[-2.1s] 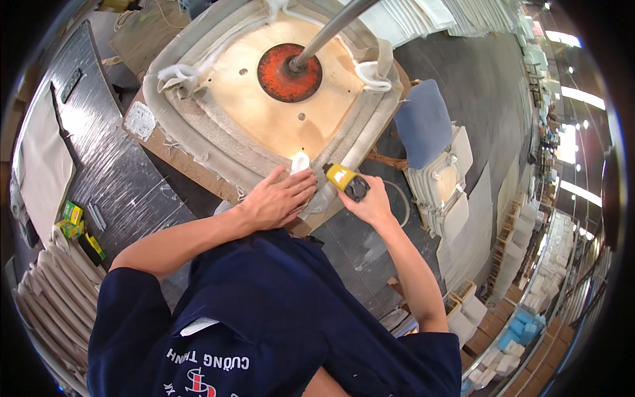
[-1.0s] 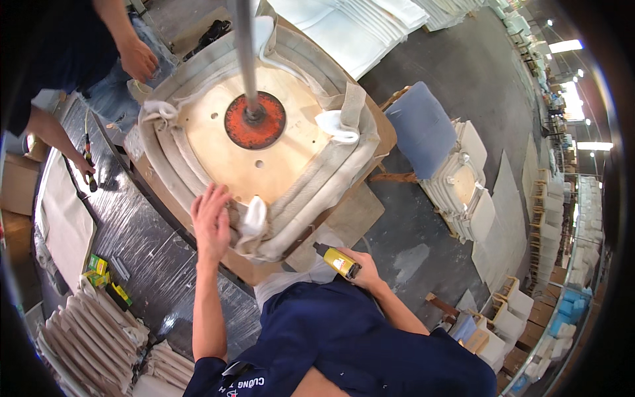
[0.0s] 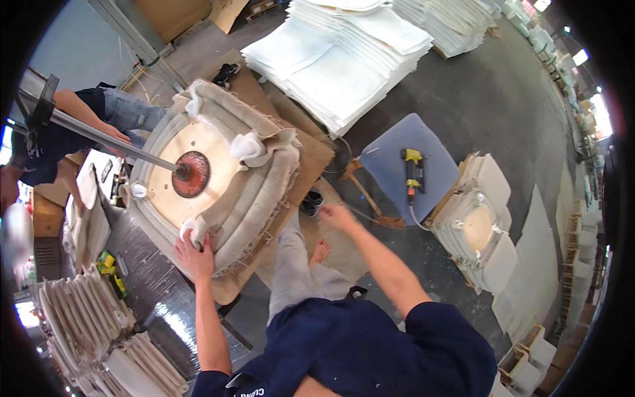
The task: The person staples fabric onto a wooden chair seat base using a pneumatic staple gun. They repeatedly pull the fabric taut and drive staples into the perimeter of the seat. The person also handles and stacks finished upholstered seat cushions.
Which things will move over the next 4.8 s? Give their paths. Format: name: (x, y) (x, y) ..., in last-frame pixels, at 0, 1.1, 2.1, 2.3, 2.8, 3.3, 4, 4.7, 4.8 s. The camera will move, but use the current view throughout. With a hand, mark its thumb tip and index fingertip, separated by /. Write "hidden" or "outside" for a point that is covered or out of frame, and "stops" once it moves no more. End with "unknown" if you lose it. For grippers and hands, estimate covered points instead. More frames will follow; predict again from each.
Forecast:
beige upholstered seat cushion: (203, 174) (180, 190) (203, 353) (209, 343) (207, 343) (204, 342) (204, 344) (206, 348) (194, 363)
left hand: (206, 237)/(190, 230) (186, 246)/(186, 239) (208, 371)/(206, 375) (228, 347)/(220, 356) (232, 343)/(226, 353) (207, 367)/(210, 370) (207, 373)/(207, 376) (240, 381)/(250, 379) outside/(232, 394)
right hand: (319, 215)/(319, 212) (365, 238)/(362, 236) (179, 317)/(171, 310) (208, 325)/(193, 318) (220, 378)/(213, 377) (172, 333)/(167, 329) (167, 328)/(166, 323) (170, 307)/(180, 298) (153, 319)/(156, 310)

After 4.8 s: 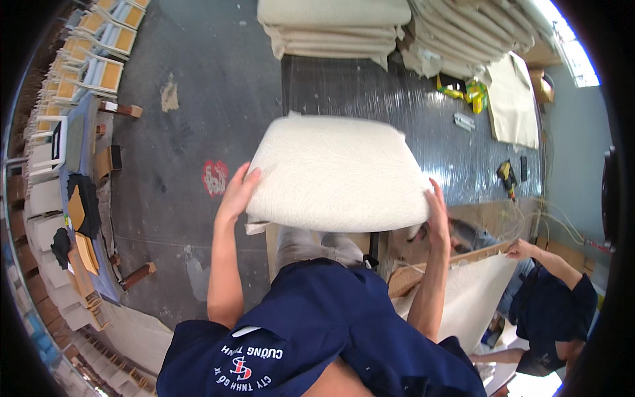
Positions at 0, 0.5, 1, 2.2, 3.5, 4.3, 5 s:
beige upholstered seat cushion: (339, 175) (357, 145) (354, 129) (360, 138) outside outside outside
left hand: (254, 169)/(250, 160) (270, 145)/(255, 109) (268, 124)/(263, 99) (313, 131)/(279, 80) (234, 237)/(237, 238) (236, 234)/(241, 234) (242, 240)/(245, 241)
right hand: (429, 190)/(426, 182) (432, 169)/(447, 151) (416, 146)/(442, 126) (422, 186)/(444, 155) outside/(352, 7) (305, 116)/(313, 127) (342, 194)/(341, 200)

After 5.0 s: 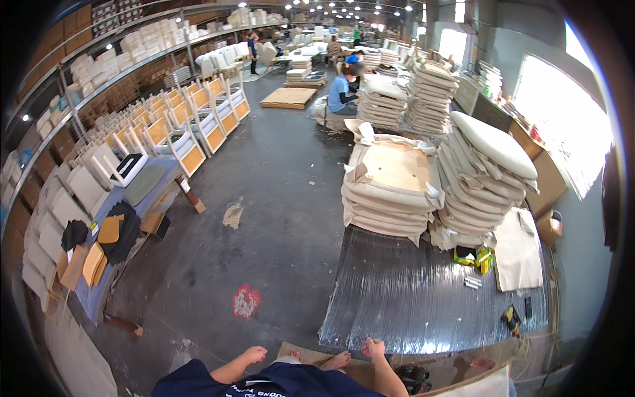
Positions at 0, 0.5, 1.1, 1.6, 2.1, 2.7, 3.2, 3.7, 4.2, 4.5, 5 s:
beige fabric sheet: (481, 387) (481, 387) outside outside outside outside outside outside outside hidden hidden
left hand: (268, 350)/(269, 353) (271, 346)/(271, 346) outside/(438, 390) (430, 391)/(435, 380) (446, 393)/(456, 379) outside outside outside outside outside outside/(469, 396)
right hand: (368, 338)/(365, 343) outside unknown

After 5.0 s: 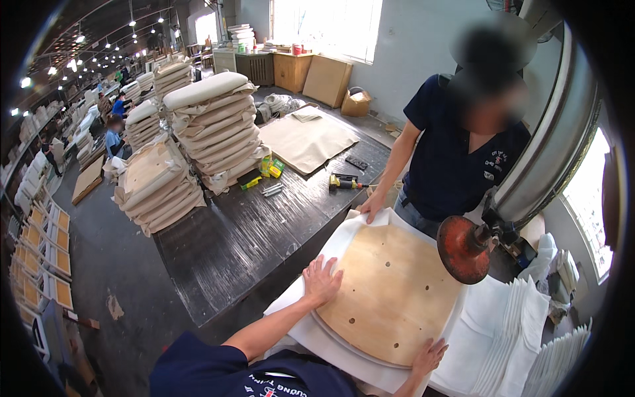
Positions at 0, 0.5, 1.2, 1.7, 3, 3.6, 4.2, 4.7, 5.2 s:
plywood seat base with white foam padding: (389, 295) (396, 300) (409, 306) (406, 305) (394, 303) (395, 301) (394, 299) (395, 302) (390, 303)
left hand: (342, 274)/(333, 259) (330, 269)/(324, 262) (327, 269)/(323, 251) (328, 265)/(325, 250) (327, 269)/(325, 253) (326, 269)/(324, 252) (325, 268)/(326, 251) (329, 263)/(330, 247) (329, 262)/(331, 246)
right hand: (430, 342)/(443, 342) (424, 346)/(428, 350) (432, 341)/(443, 345) (429, 339)/(438, 343) (431, 332)/(442, 340) (428, 334)/(441, 342) (426, 334)/(442, 342) (420, 338)/(436, 347) (422, 336)/(437, 345)

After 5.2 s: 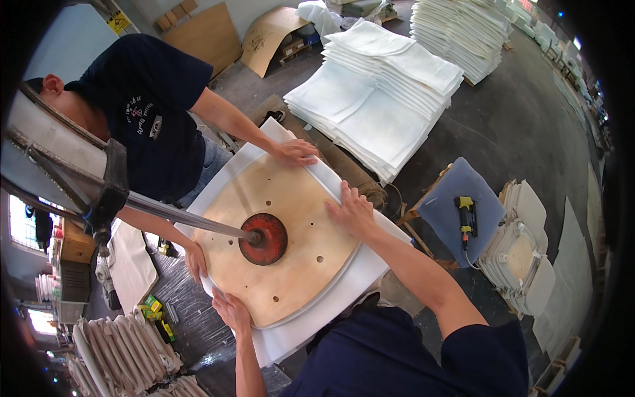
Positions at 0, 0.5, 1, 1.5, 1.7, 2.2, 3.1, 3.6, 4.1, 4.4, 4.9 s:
yellow and black pneumatic staple gun: (465, 216) (465, 216) (465, 216) (465, 216) (465, 216) (465, 216) (423, 220) (359, 243) (385, 239) (367, 246) (385, 232)
beige fabric sheet: hidden (344, 300) (344, 300) (344, 300) (344, 300) (367, 275) (347, 229) (348, 225) (349, 242) (351, 247) (347, 239)
left hand: (227, 295)/(212, 288) (234, 295)/(216, 289) (281, 290)/(257, 278) (258, 286)/(253, 275) (289, 307)/(295, 298) (406, 237)/(400, 219) (349, 229)/(346, 235) (340, 234)/(337, 237) (348, 237)/(340, 241) (348, 243)/(340, 248) (348, 235)/(337, 250)
right hand: (327, 205)/(347, 183) (329, 206)/(340, 182) (314, 257)/(304, 234) (321, 249)/(320, 240) (390, 307)/(385, 306) (459, 241)/(459, 238) (426, 231)/(418, 215) (373, 254)/(369, 234) (392, 246)/(385, 230) (380, 249)/(376, 234) (393, 239)/(383, 222)

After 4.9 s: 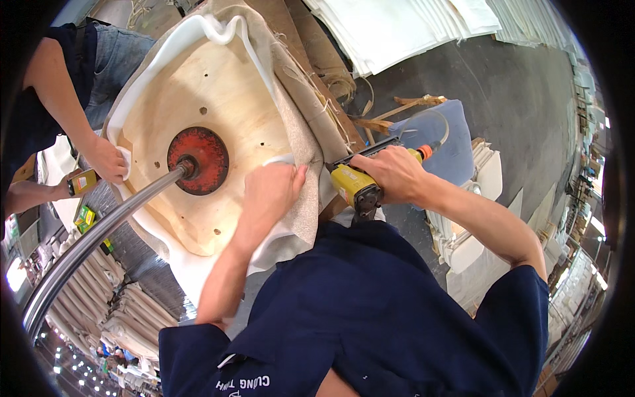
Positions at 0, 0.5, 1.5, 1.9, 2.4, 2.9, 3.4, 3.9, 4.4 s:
yellow and black pneumatic staple gun: (359, 185) (331, 181) (305, 167) (383, 194) (343, 212) (334, 209) (337, 186) (346, 201) (328, 195)
beige fabric sheet: (304, 159) (299, 145) (290, 198) (291, 180) (280, 169) (284, 156) (292, 151) (288, 149) (299, 132)
left hand: (308, 170)/(288, 182) (311, 183)/(297, 199) (274, 212)/(260, 209) (297, 191)/(290, 190) (260, 149)/(279, 147) (275, 126)/(292, 129) (294, 112)/(303, 122) (300, 179)/(294, 157) (303, 141)/(297, 137)
right hand: (366, 194)/(361, 168) (353, 177)/(345, 164) (316, 167)/(311, 148) (360, 220)/(356, 196) (328, 235)/(331, 211) (320, 231)/(323, 207) (315, 224)/(318, 200) (329, 232)/(332, 210) (315, 225)/(322, 200)

